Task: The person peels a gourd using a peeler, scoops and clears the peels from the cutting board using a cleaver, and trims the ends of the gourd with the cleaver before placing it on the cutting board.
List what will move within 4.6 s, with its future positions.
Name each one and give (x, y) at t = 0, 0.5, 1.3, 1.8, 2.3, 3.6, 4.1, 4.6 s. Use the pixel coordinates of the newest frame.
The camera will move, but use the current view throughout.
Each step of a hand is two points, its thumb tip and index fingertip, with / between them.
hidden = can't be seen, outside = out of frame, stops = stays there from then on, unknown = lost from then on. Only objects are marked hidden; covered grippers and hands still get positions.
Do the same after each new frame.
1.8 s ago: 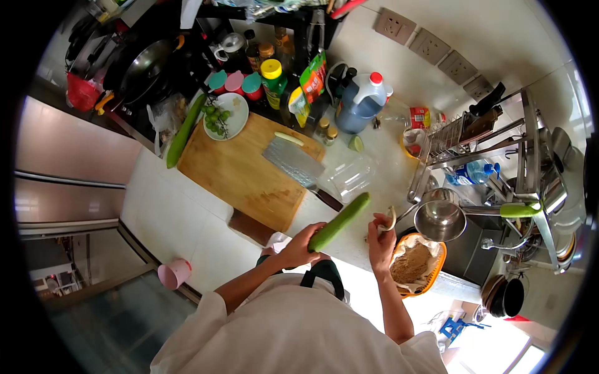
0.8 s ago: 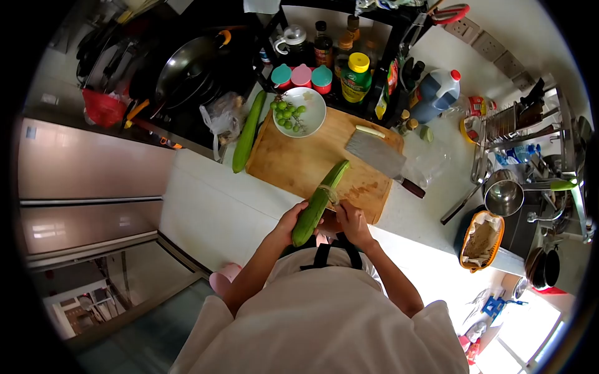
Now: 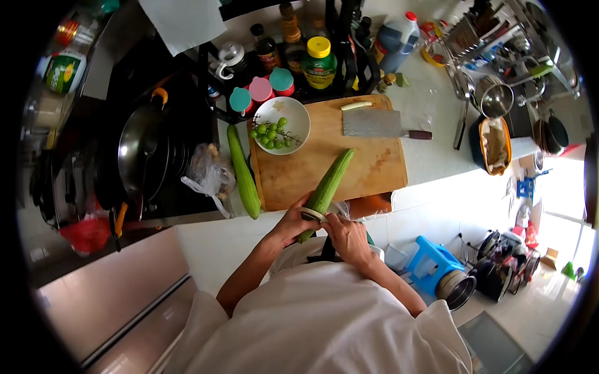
cream vegetable peeler: (317, 217) (324, 208) (344, 168) (362, 157) (332, 185) (339, 188) (356, 158) (392, 163)
left hand: (322, 227)/(322, 194) (326, 228)/(326, 201) (327, 227)/(323, 196) (322, 238)/(318, 205) (320, 237)/(316, 203) (330, 237)/(328, 211) (322, 235)/(323, 211) (315, 228)/(319, 210)
right hand: (325, 225)/(331, 221) (333, 216)/(339, 216) (349, 174)/(355, 175) (366, 161)/(369, 165) (341, 194)/(342, 186) (348, 200)/(351, 196) (359, 167)/(363, 166) (389, 174)/(391, 173)

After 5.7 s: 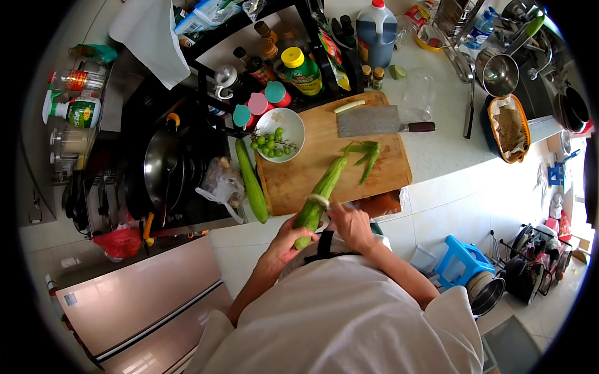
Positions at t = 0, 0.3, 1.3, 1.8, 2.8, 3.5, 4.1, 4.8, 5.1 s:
cream vegetable peeler: (322, 203) (346, 165) (384, 161) (312, 223) (354, 154) (311, 219) (318, 205) (309, 216) (334, 179)
right hand: (332, 214)/(337, 210) (351, 171)/(354, 172) (387, 175)/(388, 173) (326, 231)/(331, 225) (365, 159)/(366, 150) (326, 230)/(330, 225) (330, 219)/(335, 213) (324, 225)/(327, 217) (342, 186)/(345, 183)

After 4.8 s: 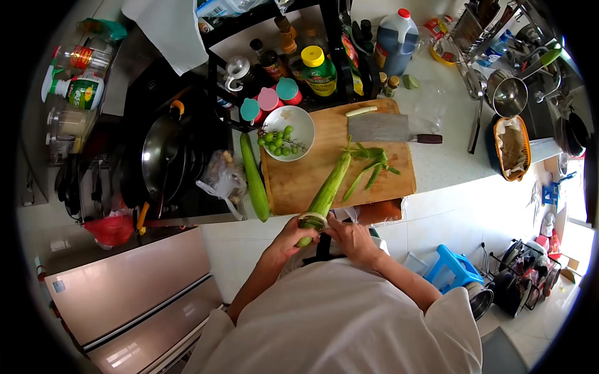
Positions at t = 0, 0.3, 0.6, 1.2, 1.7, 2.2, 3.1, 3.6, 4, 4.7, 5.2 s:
long green gourd: (325, 197) (323, 200) (319, 202) (318, 205) (325, 202) (318, 205) (320, 205) (317, 208) (318, 210) (319, 207) (323, 206)
cream vegetable peeler: (316, 220) (342, 183) (345, 167) (357, 162) (390, 166) (350, 193) (335, 183) (356, 153) (373, 156) (365, 183) (322, 218)
left hand: (316, 237)/(321, 220) (315, 237)/(322, 219) (311, 235)/(317, 219) (297, 232)/(316, 220) (305, 223)/(318, 219) (308, 231)/(316, 220) (317, 242)/(317, 223) (305, 248)/(310, 228) (304, 241)/(312, 226) (304, 224)/(316, 225) (315, 237)/(318, 221)
right hand: (331, 230)/(335, 221) (349, 191)/(353, 188) (352, 175)/(355, 172) (366, 172)/(372, 170) (393, 182)/(395, 178) (357, 206)/(358, 201) (346, 191)/(346, 185) (362, 163)/(364, 159) (380, 169)/(378, 160) (374, 182)/(364, 194) (331, 230)/(335, 225)

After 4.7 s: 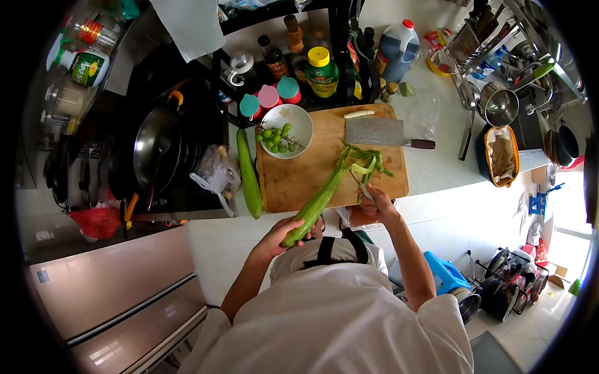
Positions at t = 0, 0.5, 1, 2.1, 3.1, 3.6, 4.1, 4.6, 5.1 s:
cream vegetable peeler: (360, 182) (320, 214) (333, 193) (362, 168) (316, 210) (343, 161) (337, 174) (330, 174) (345, 169)
left hand: (302, 219)/(312, 221) (311, 233)/(315, 218) (316, 236)/(320, 216) (310, 236)/(308, 216) (303, 232)/(309, 217) (296, 235)/(308, 217) (300, 242)/(300, 212) (298, 240)/(297, 211) (295, 237)/(300, 218)
right hand: (369, 182)/(360, 193) (329, 226)/(332, 221) (343, 204)/(345, 197) (361, 180)/(367, 181) (325, 224)/(330, 219) (349, 167)/(354, 167) (345, 184)/(350, 183) (337, 182)/(341, 180) (344, 181)/(352, 177)

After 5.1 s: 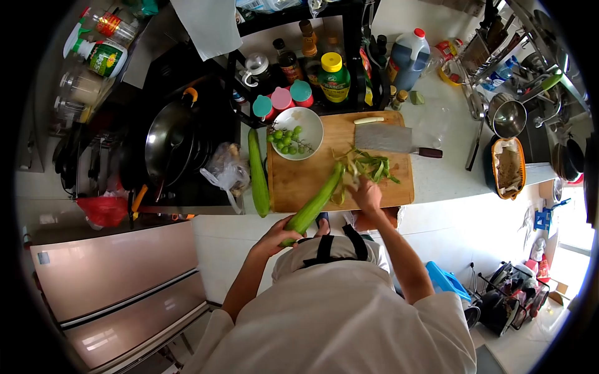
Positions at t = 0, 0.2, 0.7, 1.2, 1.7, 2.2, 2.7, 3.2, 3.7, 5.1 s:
long green gourd: (314, 206) (311, 207) (314, 203) (320, 201) (327, 196) (327, 194) (321, 199) (320, 197) (316, 202) (319, 202)
cream vegetable peeler: (353, 174) (348, 177) (342, 160) (384, 159) (319, 216) (323, 212) (346, 166) (355, 162) (325, 189) (309, 224)
left hand: (300, 237)/(305, 218) (298, 232)/(302, 220) (299, 228)/(302, 218) (297, 219)/(309, 220) (319, 230)/(319, 219) (318, 228)/(318, 215) (315, 228)/(314, 218) (310, 231)/(307, 219) (311, 235)/(310, 221) (311, 233)/(312, 223)
right hand: (351, 185)/(359, 182) (347, 186)/(352, 187) (342, 172)/(347, 165) (379, 175)/(387, 164) (330, 230)/(334, 226) (331, 226)/(337, 222) (352, 176)/(356, 174) (356, 169)/(360, 164) (327, 203)/(331, 194) (323, 235)/(328, 230)

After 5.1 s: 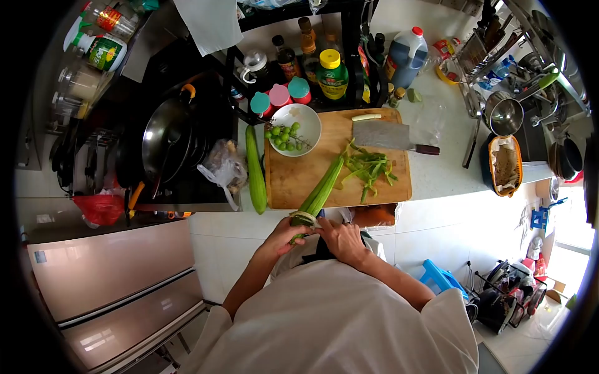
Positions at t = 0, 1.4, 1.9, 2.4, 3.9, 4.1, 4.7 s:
cream vegetable peeler: (307, 220) (379, 158) (360, 163) (352, 185) (358, 160) (372, 162) (379, 166)
left hand: (309, 228)/(311, 219) (298, 224)/(306, 215) (299, 222)/(305, 214) (304, 226)/(307, 215) (299, 226)/(304, 215) (299, 218)/(305, 213) (300, 215)/(306, 214)
right hand: (321, 230)/(326, 226) (371, 171)/(375, 173) (351, 179)/(354, 182) (349, 202)/(353, 194) (355, 172)/(360, 175) (372, 176)/(380, 174) (387, 178)/(390, 173)

